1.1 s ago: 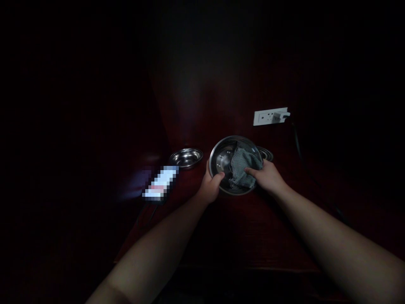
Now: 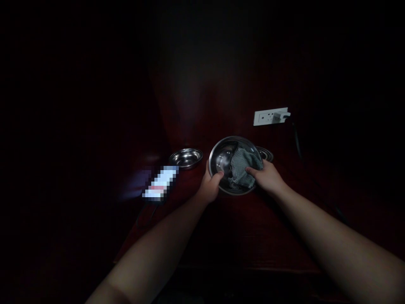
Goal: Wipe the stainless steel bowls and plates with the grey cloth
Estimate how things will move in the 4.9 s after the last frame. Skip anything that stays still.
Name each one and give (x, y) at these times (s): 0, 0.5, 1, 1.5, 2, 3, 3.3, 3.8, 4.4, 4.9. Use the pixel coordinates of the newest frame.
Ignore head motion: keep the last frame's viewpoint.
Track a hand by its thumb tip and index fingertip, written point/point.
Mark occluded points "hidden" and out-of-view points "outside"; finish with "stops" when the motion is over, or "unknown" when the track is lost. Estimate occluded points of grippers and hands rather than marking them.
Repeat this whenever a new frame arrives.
left hand: (222, 171)/(218, 159) (222, 171)/(218, 158) (228, 176)/(219, 155) (224, 169)/(218, 156) (225, 170)/(220, 157) (225, 171)/(221, 157) (226, 173)/(221, 155) (233, 180)/(221, 156) (234, 184)/(222, 153) (229, 177)/(220, 156)

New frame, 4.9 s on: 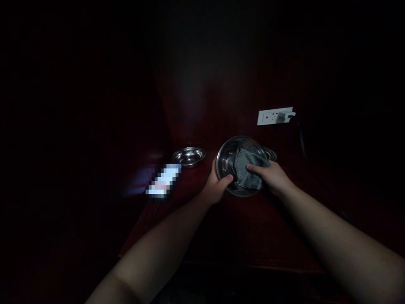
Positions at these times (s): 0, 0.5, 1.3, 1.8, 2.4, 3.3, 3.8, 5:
left hand: (233, 176)/(223, 155) (234, 176)/(223, 154) (233, 178)/(223, 153) (237, 182)/(224, 152) (237, 183)/(225, 154) (236, 181)/(227, 156) (235, 180)/(227, 157) (239, 182)/(228, 153)

